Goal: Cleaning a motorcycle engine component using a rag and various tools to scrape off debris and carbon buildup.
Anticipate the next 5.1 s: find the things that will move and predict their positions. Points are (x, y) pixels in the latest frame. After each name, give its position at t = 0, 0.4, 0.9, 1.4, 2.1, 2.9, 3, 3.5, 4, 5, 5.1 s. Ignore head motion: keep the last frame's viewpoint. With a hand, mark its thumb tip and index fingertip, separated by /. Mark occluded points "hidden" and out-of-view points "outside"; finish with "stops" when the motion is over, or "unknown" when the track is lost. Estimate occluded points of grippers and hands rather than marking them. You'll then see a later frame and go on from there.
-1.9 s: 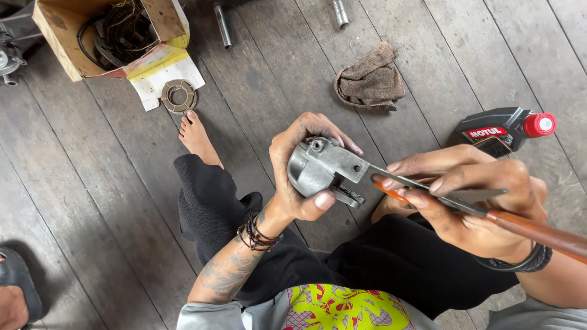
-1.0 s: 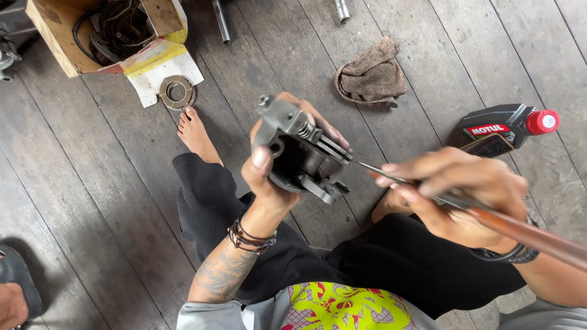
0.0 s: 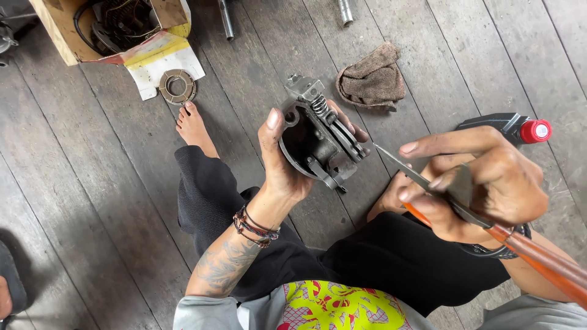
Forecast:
gray metal engine component with spring: (321, 136) (324, 135) (331, 137) (343, 140) (331, 123) (322, 116) (326, 117) (333, 121) (343, 138) (331, 128) (332, 128)
orange-handled scissors: (459, 205) (481, 179) (482, 183) (467, 183) (446, 178) (416, 179) (421, 178) (437, 176) (480, 186) (442, 189) (451, 189)
left hand: (278, 112)/(337, 117) (283, 110)/(339, 112) (290, 108)/(344, 118) (309, 116)/(350, 110) (281, 92)/(348, 95) (262, 91)/(343, 78) (267, 92)/(342, 86) (279, 95)/(341, 92) (302, 108)/(343, 110) (280, 98)/(340, 90) (283, 99)/(341, 99)
right hand: (416, 189)/(448, 184) (548, 187)/(467, 155) (505, 163)/(471, 166) (479, 162)/(457, 163) (446, 162)/(482, 122) (417, 162)/(412, 162) (422, 167)/(423, 137) (437, 147)/(430, 163) (493, 163)/(473, 166) (443, 168)/(426, 171) (454, 171)/(454, 140)

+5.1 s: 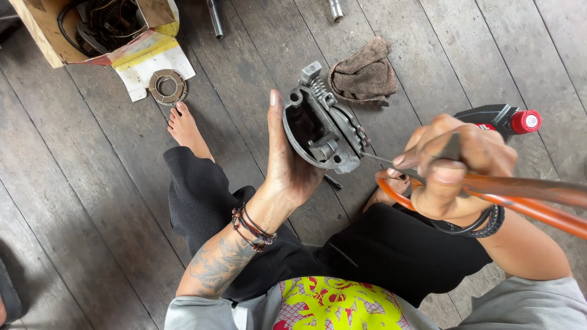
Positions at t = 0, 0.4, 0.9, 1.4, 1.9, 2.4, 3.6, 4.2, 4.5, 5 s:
gray metal engine component with spring: (323, 124) (316, 122) (323, 123) (341, 140) (336, 140) (344, 146) (351, 157) (349, 149) (350, 154) (353, 159)
orange-handled scissors: (440, 181) (422, 188) (430, 186) (457, 185) (452, 185) (474, 192) (461, 182) (464, 186) (476, 181) (429, 201)
left hand: (272, 96)/(331, 94) (263, 93)/(331, 99) (269, 94)/(336, 93) (302, 119)/(344, 100) (299, 118)/(337, 97) (314, 126)/(351, 106) (334, 146)/(335, 114) (325, 113)/(360, 125) (329, 118)/(362, 136) (338, 125)/(363, 145)
right hand: (443, 162)/(442, 131) (425, 175)/(409, 178) (433, 168)/(424, 177) (463, 162)/(493, 129) (459, 167)/(484, 133) (490, 155)/(493, 182) (480, 166)/(500, 131) (453, 159)/(446, 175) (497, 194)/(457, 175) (418, 228)/(417, 190)

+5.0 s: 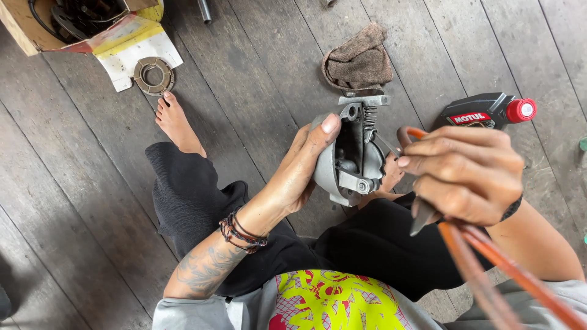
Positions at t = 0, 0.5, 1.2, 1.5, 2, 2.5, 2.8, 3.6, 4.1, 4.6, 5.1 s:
gray metal engine component with spring: (350, 152) (347, 152) (318, 141) (278, 153) (282, 129) (283, 154) (312, 143) (334, 165) (334, 172) (331, 173) (329, 172)
orange-handled scissors: (431, 197) (429, 209) (482, 58) (427, 49) (380, 68) (404, 108) (416, 54) (461, 198) (417, 202) (392, 225) (436, 217)
left hand: (335, 116)/(361, 137) (331, 112)/(358, 139) (290, 107)/(343, 145) (240, 123)/(274, 117) (247, 100)/(296, 127) (252, 125)/(289, 132) (291, 118)/(319, 134) (317, 133)/(346, 161) (318, 130)/(356, 159) (319, 130)/(354, 154) (322, 132)/(344, 158)
right hand: (420, 226)/(418, 185) (413, 238)/(424, 204) (498, 29)/(508, 34) (435, 24)/(424, 44) (386, 51)/(377, 68) (414, 95)/(403, 103) (406, 39)/(405, 42) (432, 210)/(451, 193) (381, 222)/(408, 192) (355, 241)/(390, 220) (410, 236)/(434, 205)

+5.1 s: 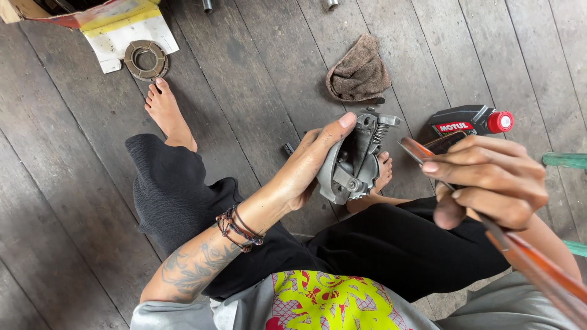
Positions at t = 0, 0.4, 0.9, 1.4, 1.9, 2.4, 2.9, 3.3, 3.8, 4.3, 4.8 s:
gray metal engine component with spring: (354, 158) (357, 160) (354, 160) (360, 172) (357, 170) (360, 169) (355, 160) (354, 157) (349, 153) (353, 155) (357, 163)
orange-handled scissors: (463, 202) (447, 203) (422, 218) (447, 208) (439, 199) (443, 198) (430, 211) (446, 195) (465, 208) (448, 199) (453, 201)
left hand: (352, 116)/(367, 144) (358, 119)/(377, 149) (352, 116)/(377, 139) (368, 130)/(386, 167) (366, 131)/(376, 168) (374, 146)/(381, 156) (367, 141)/(369, 142) (363, 139)/(360, 150) (356, 131)/(367, 136) (359, 130)/(364, 148) (365, 138)/(364, 156)
right hand: (439, 218)/(458, 191) (418, 223)/(441, 194) (384, 232)/(422, 217) (417, 230)/(434, 197) (409, 217)/(427, 186) (415, 214)/(430, 189) (392, 216)/(414, 191) (411, 206)/(415, 176) (421, 224)/(428, 191) (410, 211)/(422, 182) (418, 219)/(423, 184)

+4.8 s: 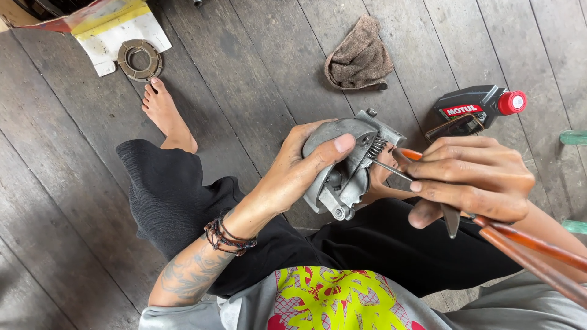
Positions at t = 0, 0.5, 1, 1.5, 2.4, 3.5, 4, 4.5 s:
gray metal engine component with spring: (345, 163) (344, 159) (344, 158) (350, 155) (330, 117) (337, 134) (363, 145) (362, 145)
orange-handled scissors: (447, 202) (447, 205) (455, 203) (474, 176) (470, 182) (519, 196) (500, 186) (487, 184)
left hand: (351, 138)/(353, 155) (344, 130)/(353, 148) (355, 142)/(345, 152) (369, 161)/(340, 148) (284, 111)/(327, 91) (326, 192)/(323, 119) (354, 188)/(355, 140) (354, 186)/(356, 139)
right hand: (410, 221)/(416, 183) (410, 222)/(419, 186) (414, 213)/(421, 184) (440, 163)/(424, 164) (449, 159)/(430, 164) (545, 198)/(487, 186) (490, 171)/(463, 169) (485, 179)/(463, 167)

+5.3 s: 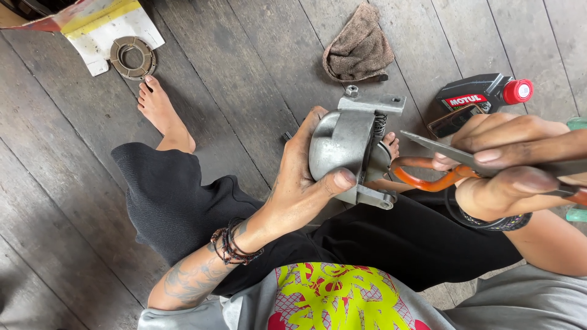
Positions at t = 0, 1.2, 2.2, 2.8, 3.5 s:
gray metal engine component with spring: (351, 148) (354, 145) (360, 157) (367, 156) (256, 157)
orange-handled scissors: (509, 174) (486, 182) (490, 158) (492, 140) (412, 59)
left hand: (348, 173)/(343, 143) (360, 180)/(346, 144) (361, 176)/(351, 148) (372, 188)/(354, 149) (214, 169)/(243, 134)
right hand: (544, 184)/(481, 153) (480, 166)/(460, 165) (448, 135)/(436, 147) (447, 124)/(433, 141) (399, 40)/(413, 63)

